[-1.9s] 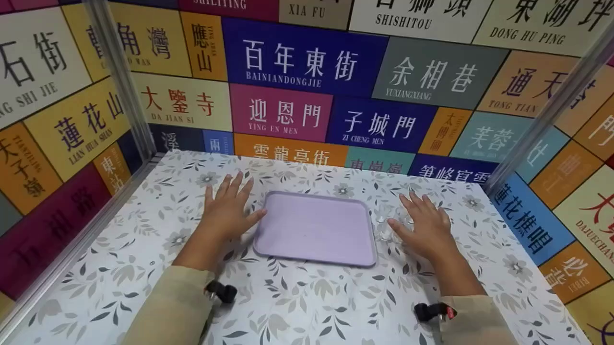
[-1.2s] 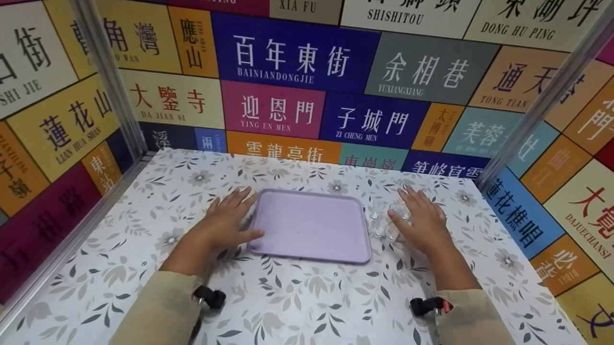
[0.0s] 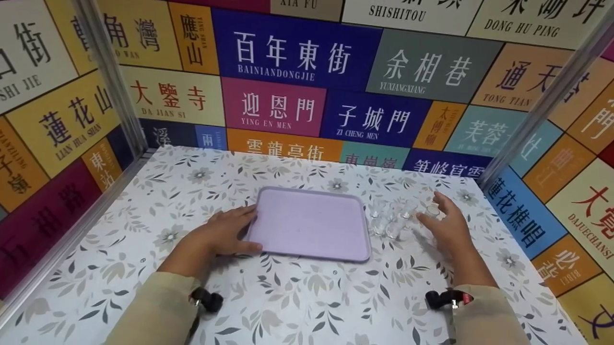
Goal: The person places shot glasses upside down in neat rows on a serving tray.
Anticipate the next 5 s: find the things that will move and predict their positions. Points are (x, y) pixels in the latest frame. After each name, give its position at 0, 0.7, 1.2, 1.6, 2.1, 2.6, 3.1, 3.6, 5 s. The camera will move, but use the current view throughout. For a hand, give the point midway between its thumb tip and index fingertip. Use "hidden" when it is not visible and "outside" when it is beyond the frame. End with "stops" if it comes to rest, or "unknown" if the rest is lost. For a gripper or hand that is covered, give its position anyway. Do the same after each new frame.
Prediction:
clear shot glass: (422, 211) (424, 214) (425, 213) (430, 205) (396, 186) (342, 188) (309, 187) (282, 188) (271, 225)
right hand: (431, 196) (431, 212) (432, 213) (430, 204) (394, 183) (343, 186) (310, 187) (284, 188) (275, 216)

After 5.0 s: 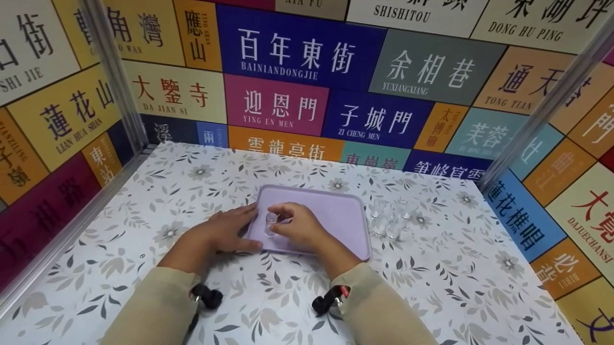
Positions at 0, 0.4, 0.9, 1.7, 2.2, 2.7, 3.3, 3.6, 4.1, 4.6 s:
clear shot glass: (407, 210) (407, 210) (407, 210) (407, 210) (407, 210) (407, 212) (409, 212) (412, 206) (415, 196) (397, 187)
right hand: (276, 214) (291, 201) (351, 184) (418, 186) (422, 193) (412, 207) (414, 207) (416, 203) (418, 192) (400, 187)

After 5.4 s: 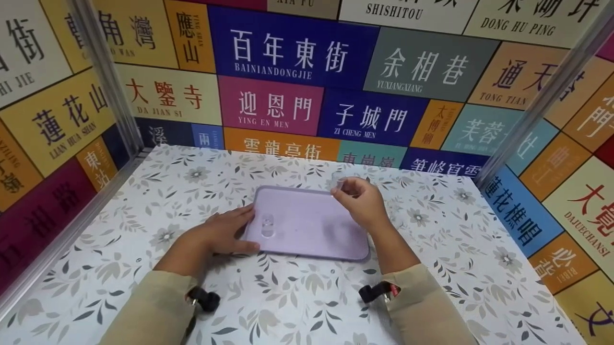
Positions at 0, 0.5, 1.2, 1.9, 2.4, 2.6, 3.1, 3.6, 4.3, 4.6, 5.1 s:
clear shot glass: (340, 185) (310, 181) (298, 183) (292, 199) (287, 219) (285, 224) stops
right hand: (340, 184) (313, 184) (303, 186) (295, 192) (291, 210) (289, 215) (293, 213) (311, 200) (367, 198) (388, 199) (397, 204)

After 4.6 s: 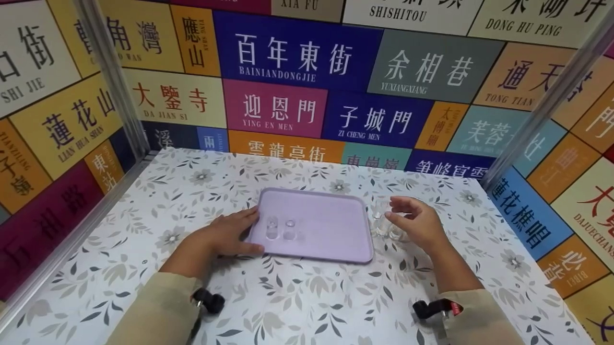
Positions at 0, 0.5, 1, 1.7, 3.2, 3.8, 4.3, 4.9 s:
clear shot glass: (396, 232) (396, 232) (399, 228) (398, 228) (365, 198) (332, 197) (321, 196) (316, 200)
right hand: (393, 201) (402, 206) (400, 221) (401, 225) (365, 200) (334, 197) (323, 197) (322, 199)

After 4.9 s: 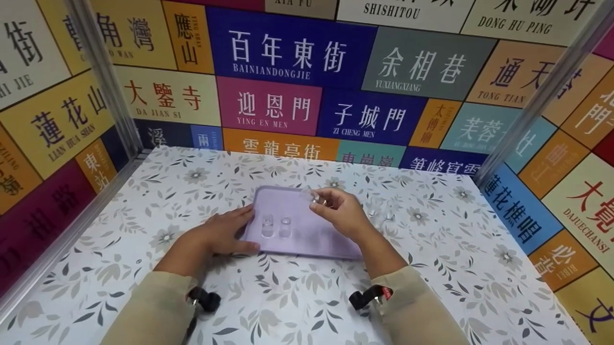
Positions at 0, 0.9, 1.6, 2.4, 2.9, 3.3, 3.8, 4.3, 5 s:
clear shot glass: (312, 197) (306, 219) (303, 227) stops
right hand: (317, 196) (311, 210) (307, 216) (352, 196) (384, 195) (391, 197) (387, 206) (382, 214) (380, 220)

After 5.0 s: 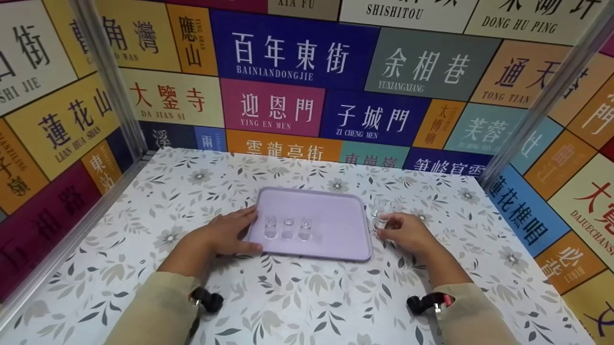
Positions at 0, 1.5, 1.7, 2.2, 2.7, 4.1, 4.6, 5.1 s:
clear shot glass: (380, 224) (383, 201) (380, 208) (364, 207) (340, 205) (325, 230) stops
right hand: (383, 221) (389, 202) (386, 201) (371, 197) (346, 193) (328, 220) (334, 211) (355, 196)

